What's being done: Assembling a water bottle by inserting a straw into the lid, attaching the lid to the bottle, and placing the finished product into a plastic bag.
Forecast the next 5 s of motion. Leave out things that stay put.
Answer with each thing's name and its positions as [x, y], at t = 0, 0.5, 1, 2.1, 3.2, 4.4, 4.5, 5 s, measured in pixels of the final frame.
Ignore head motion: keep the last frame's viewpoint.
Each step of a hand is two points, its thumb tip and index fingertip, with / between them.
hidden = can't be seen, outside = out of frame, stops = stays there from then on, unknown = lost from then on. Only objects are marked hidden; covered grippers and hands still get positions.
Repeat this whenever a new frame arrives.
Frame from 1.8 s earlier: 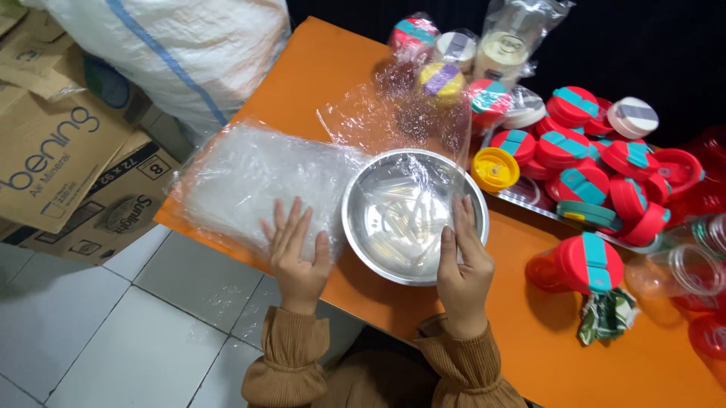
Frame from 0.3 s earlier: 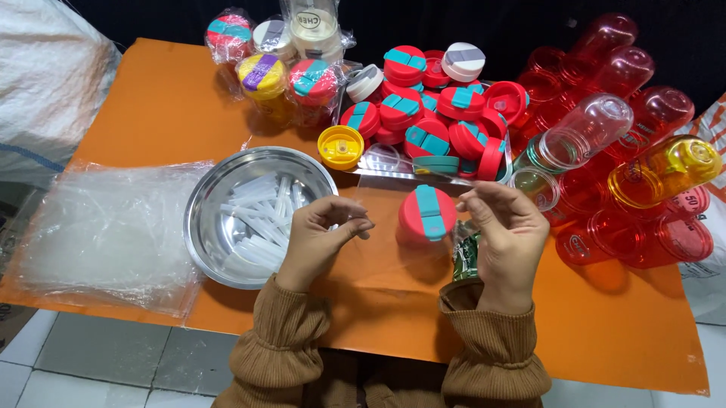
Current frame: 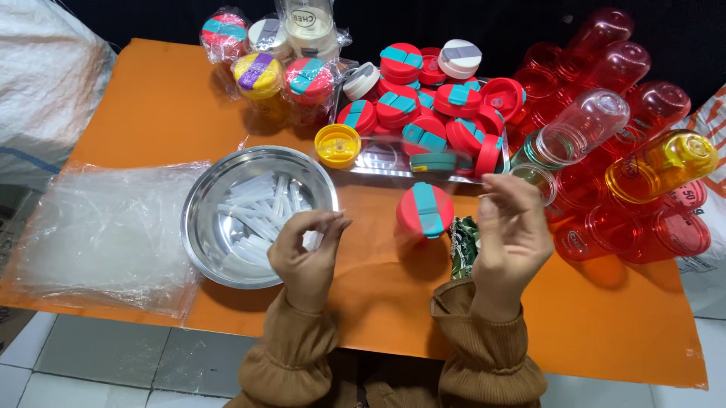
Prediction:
clear plastic bag: [406, 227] [354, 202] [420, 189] [460, 226] [435, 202] [413, 194] [416, 194] [424, 215]
red bottle with red and teal lid: [421, 216] [421, 216] [421, 216] [421, 216] [421, 216] [443, 220] [450, 225] [495, 231]
left hand: [350, 213]/[334, 211] [338, 241]/[326, 260] [429, 251]/[423, 249] [353, 207]/[348, 199] [413, 206]/[416, 188] [392, 186]/[402, 173] [390, 187]/[400, 173] [402, 204]/[410, 184]
right hand: [486, 197]/[494, 176] [402, 253]/[401, 228] [427, 232]/[443, 211] [537, 252]/[528, 255] [489, 233]/[453, 212] [413, 236]/[454, 200] [424, 240]/[458, 203] [484, 254]/[551, 218]

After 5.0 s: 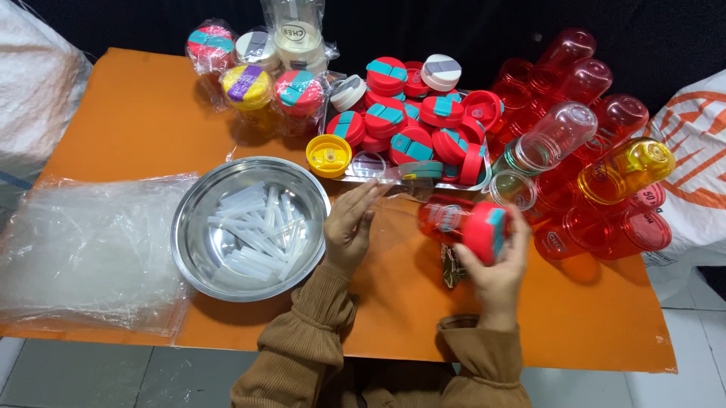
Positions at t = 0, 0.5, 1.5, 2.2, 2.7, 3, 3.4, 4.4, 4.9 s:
clear plastic bag: [395, 218] [384, 235] [376, 225] [374, 230] [384, 233] [387, 233] [386, 233] [370, 234] [374, 228]
red bottle with red and teal lid: [463, 226] [465, 226] [447, 216] [443, 222] [432, 240] [422, 238] [434, 231] [412, 242] [401, 231]
left hand: [372, 209]/[377, 189] [391, 222]/[400, 205] [384, 221]/[394, 211] [377, 216]/[392, 211] [392, 232]/[404, 210] [407, 253]/[410, 220] [402, 268]/[398, 236] [409, 254]/[393, 228] [375, 227]/[381, 216]
right hand: [456, 248]/[513, 206] [467, 258]/[521, 205] [459, 241]/[490, 210] [462, 248]/[483, 215] [437, 270]/[480, 214] [419, 269]/[455, 212] [433, 263]/[478, 215] [399, 249]/[439, 220] [423, 221]/[441, 203]

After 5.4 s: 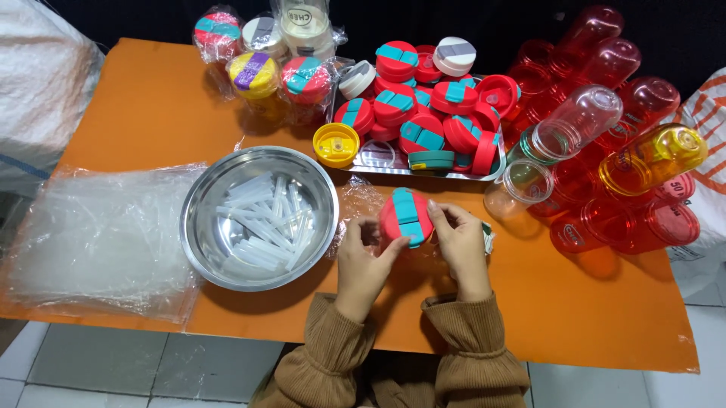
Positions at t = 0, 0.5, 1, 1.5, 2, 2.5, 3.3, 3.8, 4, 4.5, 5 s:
clear plastic bag: [380, 218] [384, 219] [388, 219] [393, 224] [396, 221] [406, 212] [404, 208] [405, 205] [407, 208] [409, 207] [421, 222]
red bottle with red and teal lid: [404, 222] [402, 222] [400, 220] [407, 225] [409, 224] [404, 216] [386, 218] [385, 216] [387, 218] [391, 219] [405, 224]
left hand: [410, 241]/[378, 222] [389, 234]/[376, 248] [372, 221]/[374, 230] [377, 225]/[377, 230] [382, 226]/[384, 209] [376, 210]/[381, 192] [353, 190]/[364, 177] [355, 183]/[367, 169] [365, 191]/[371, 174] [381, 220]/[375, 198] [455, 278]/[442, 233]
right hand: [429, 201]/[425, 207] [435, 208]/[423, 211] [438, 208]/[430, 213] [441, 223]/[442, 214] [442, 221]/[434, 212] [450, 211]/[442, 198] [465, 192]/[455, 177] [468, 183]/[461, 168] [465, 185]/[456, 172] [448, 246]/[450, 224] [448, 223]/[435, 207]

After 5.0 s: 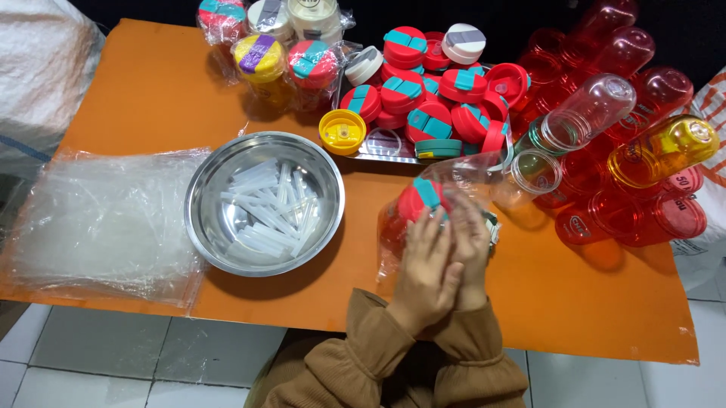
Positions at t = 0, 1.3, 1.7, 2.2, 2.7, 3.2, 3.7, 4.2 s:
clear plastic bag: [429, 210] [413, 219] [418, 216] [403, 221] [405, 225] [406, 226] [417, 228] [414, 223]
red bottle with red and teal lid: [413, 211] [409, 220] [405, 226] [398, 230] [400, 233] [401, 231] stops
left hand: [462, 265]/[450, 221] [424, 248]/[411, 217] [420, 251]/[349, 212] [419, 259]/[354, 212] [422, 256]/[378, 216] [420, 256]/[378, 218] [365, 224]/[361, 182] [410, 180]/[414, 175]
right hand: [456, 211]/[443, 195] [423, 204]/[411, 188] [411, 217]/[414, 202] [388, 232]/[393, 228] [406, 235]/[397, 219] [401, 238]/[400, 225] [525, 207]/[510, 204] [407, 242]/[428, 222]

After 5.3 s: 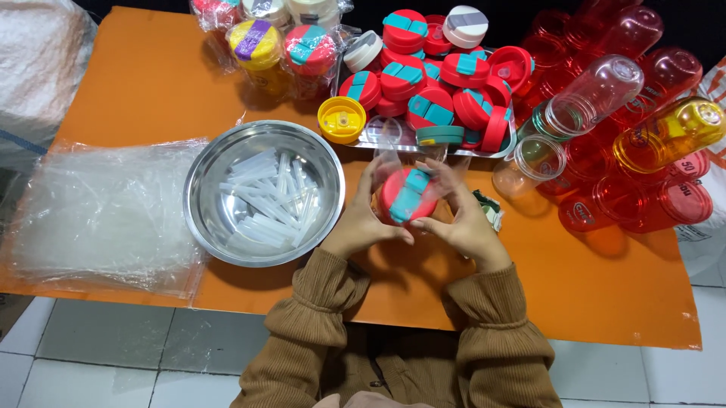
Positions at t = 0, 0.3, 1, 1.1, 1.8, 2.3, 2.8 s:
clear plastic bag: [413, 187] [410, 187] [416, 191] [416, 190] [409, 191] [401, 190] [401, 197]
left hand: [416, 248]/[382, 154] [417, 240]/[384, 157] [365, 162]/[373, 168] [360, 162]/[370, 167] [351, 156]/[367, 166] [349, 161]/[365, 171] [367, 167]/[378, 182]
right hand: [412, 224]/[431, 157] [409, 225]/[429, 164] [461, 183]/[464, 185] [461, 181]/[463, 184] [452, 198]/[452, 204] [430, 194]/[432, 193] [414, 204]/[421, 194]

